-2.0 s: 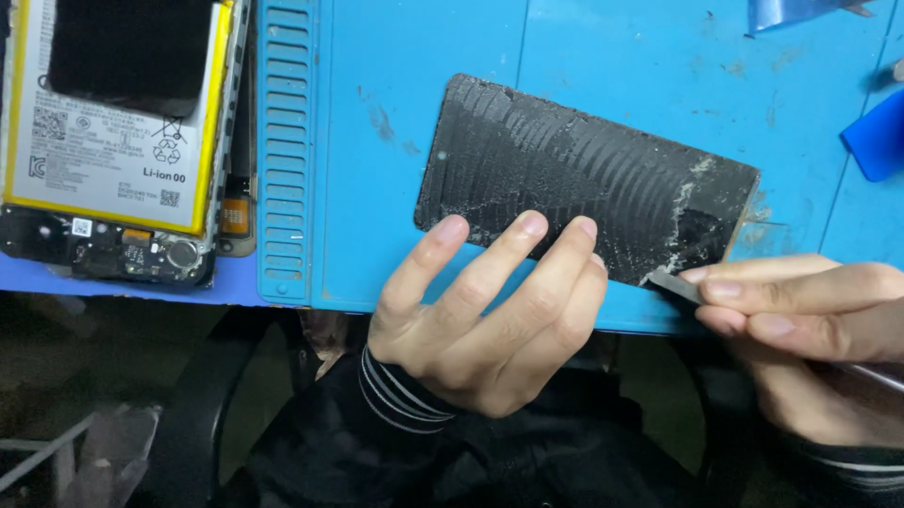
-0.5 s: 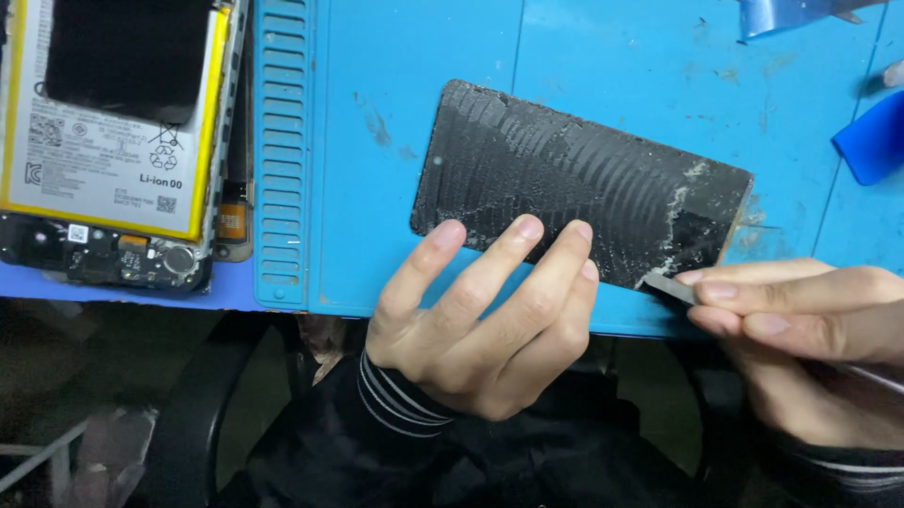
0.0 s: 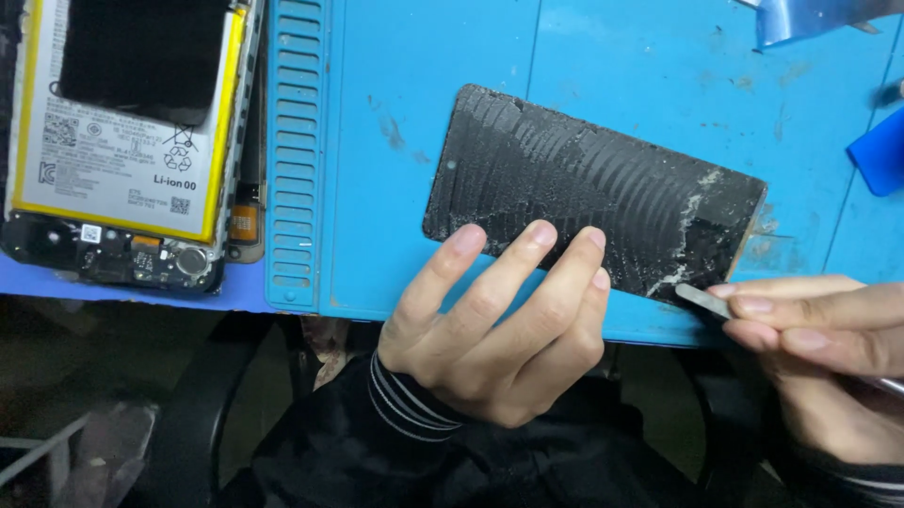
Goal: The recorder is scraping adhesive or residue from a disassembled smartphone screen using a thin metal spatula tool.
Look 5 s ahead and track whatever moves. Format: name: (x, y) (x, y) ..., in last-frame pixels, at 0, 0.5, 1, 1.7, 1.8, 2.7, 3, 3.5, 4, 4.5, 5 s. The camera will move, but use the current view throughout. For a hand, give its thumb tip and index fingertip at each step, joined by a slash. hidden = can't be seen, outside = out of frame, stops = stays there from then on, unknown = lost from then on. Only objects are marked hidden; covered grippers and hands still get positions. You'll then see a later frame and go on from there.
right hand: (754, 336)/(797, 342) (761, 336)/(807, 340) (733, 340)/(766, 334) (761, 335)/(812, 333) (738, 331)/(790, 343) (736, 330)/(797, 341) (742, 331)/(790, 347) (755, 329)/(801, 325) (761, 335)/(806, 334) (741, 328)/(795, 329) (738, 323)/(786, 336)

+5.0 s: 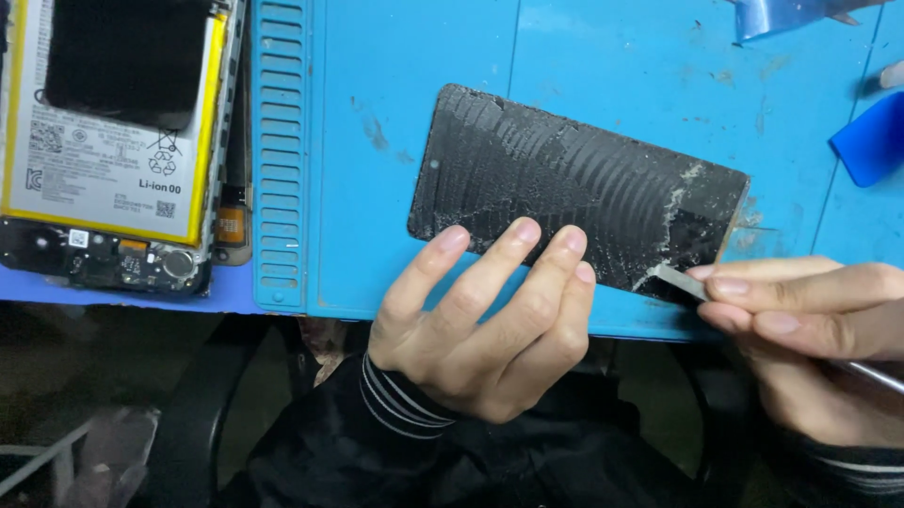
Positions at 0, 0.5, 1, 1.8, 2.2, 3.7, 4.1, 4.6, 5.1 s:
thin metal spatula: (686, 284) (690, 282) (696, 276) (701, 286) (700, 281) (722, 281) (696, 279) (713, 281) (690, 276)
right hand: (723, 314)/(769, 325) (728, 315)/(779, 323) (735, 296)/(778, 335) (740, 318)/(786, 322) (748, 314)/(792, 310) (773, 320)/(825, 294) (752, 316)/(789, 301) (764, 317)/(804, 292) (735, 315)/(783, 312)

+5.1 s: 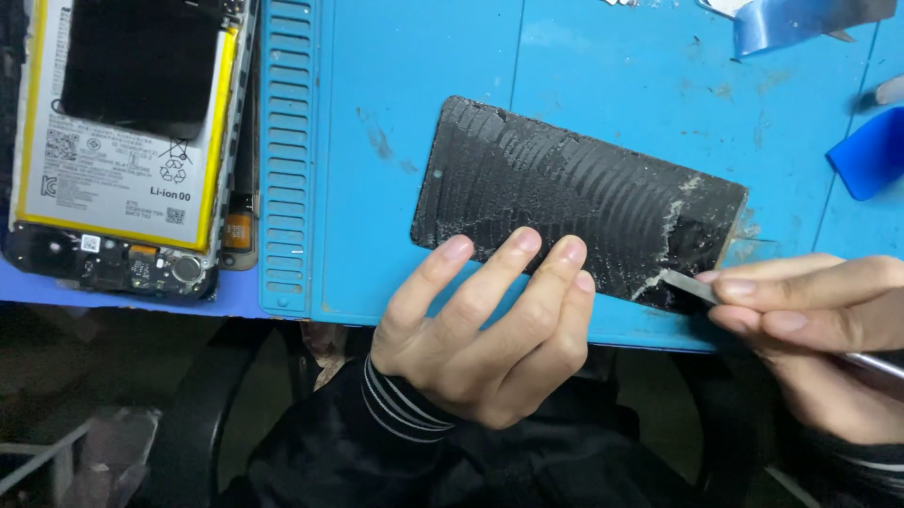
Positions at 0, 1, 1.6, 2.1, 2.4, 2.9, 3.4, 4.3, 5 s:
right hand: (736, 326)/(784, 324) (752, 315)/(768, 324) (745, 325)/(781, 313) (744, 325)/(786, 317) (748, 328)/(794, 324) (732, 318)/(744, 332) (729, 315)/(761, 323) (732, 315)/(775, 313) (730, 309)/(773, 329)

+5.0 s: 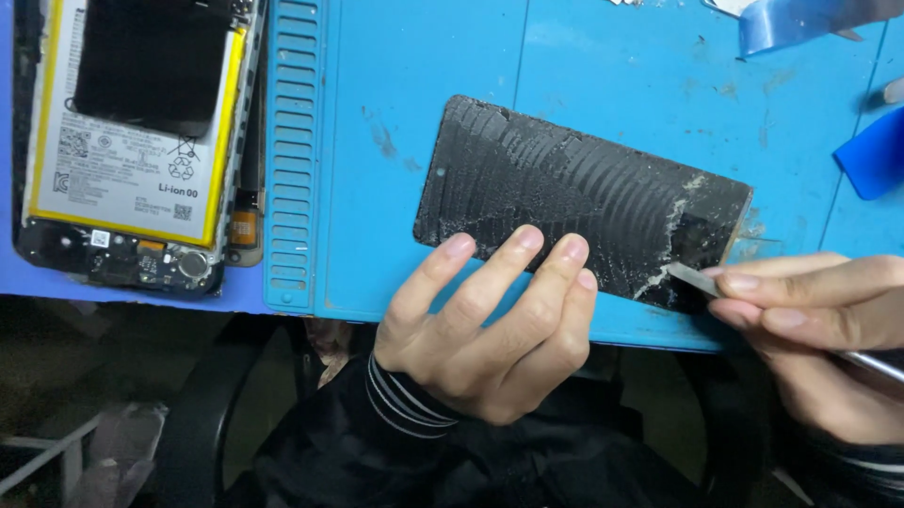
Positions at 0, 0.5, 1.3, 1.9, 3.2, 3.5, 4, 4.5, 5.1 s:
thin metal spatula: (698, 279) (703, 284) (707, 290) (705, 290) (687, 287) (686, 289) (683, 282) (681, 287) outside
black smartphone screen panel: (581, 202) (578, 201) (576, 201) (579, 202) (579, 201) (578, 199) (581, 199) (581, 199) (622, 185)
left hand: (579, 266)/(580, 275) (579, 272)/(579, 277) (577, 268)/(575, 280) (576, 269)/(577, 279) (581, 269)/(581, 274) (581, 269)/(582, 274) (582, 266)/(584, 272) (582, 265)/(585, 275) (591, 317)/(633, 251)
right hand: (732, 311)/(775, 332) (741, 324)/(777, 321) (751, 333)/(790, 319) (749, 327)/(786, 324) (728, 318)/(744, 329) (727, 320)/(726, 321) (720, 311)/(741, 322) (720, 325)/(750, 330) (871, 207)/outside

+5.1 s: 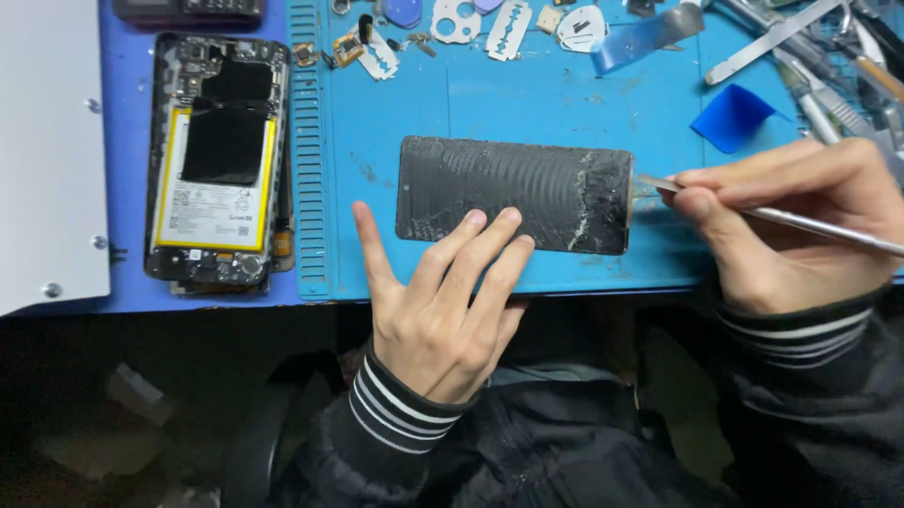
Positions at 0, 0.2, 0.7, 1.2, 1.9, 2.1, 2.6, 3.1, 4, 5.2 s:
thin metal spatula: (784, 217) (819, 218) (829, 237) (742, 256) (736, 267) (761, 268) (777, 265) (640, 271) (669, 295) (661, 299)
black smartphone screen panel: (514, 195) (522, 187) (528, 216) (533, 207) (550, 210) (539, 215) (541, 232) (514, 218) (509, 210) (503, 209)
left hand: (522, 290)/(528, 234) (541, 318)/(536, 231) (531, 341)/(537, 264) (583, 334)/(549, 243) (588, 249)/(565, 156) (569, 288)/(550, 160) (567, 297)/(552, 167) (529, 268)/(519, 180) (492, 254)/(509, 193) (492, 253)/(503, 194)
right hand: (683, 183)/(755, 173) (673, 185)/(726, 185) (667, 206)/(700, 200) (645, 233)/(674, 233) (641, 234)/(665, 234) (647, 243)/(676, 232) (681, 243)/(684, 237) (679, 274)/(720, 265) (726, 301)/(727, 290) (759, 307)/(719, 302)

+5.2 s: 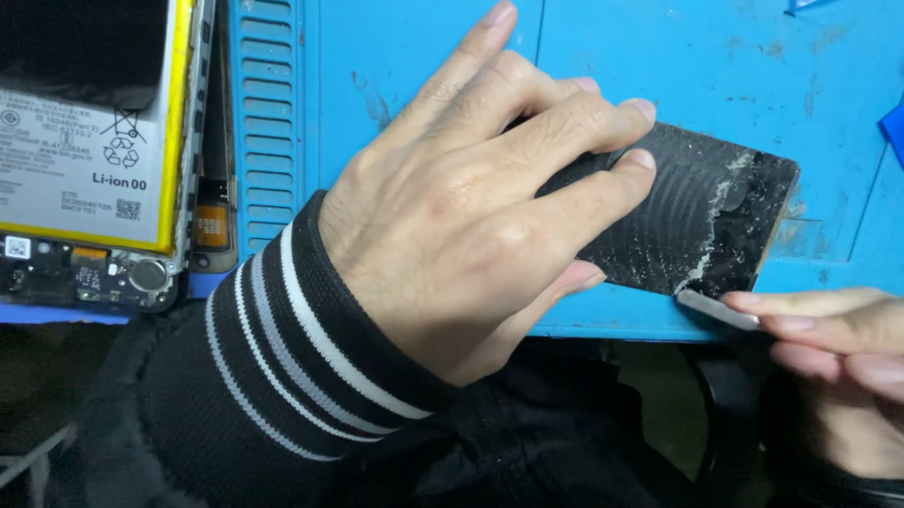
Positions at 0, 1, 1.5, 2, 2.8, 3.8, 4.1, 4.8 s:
thin metal spatula: (725, 312) (714, 309) (711, 307) (716, 309) (718, 309) (699, 305) stops
right hand: (869, 354)/(804, 331) (793, 364)/(843, 356) (797, 365)/(840, 354) (798, 357)/(850, 347) (802, 358)/(863, 347) (768, 351)/(829, 351) (773, 352)/(842, 347) (779, 348)/(839, 342)

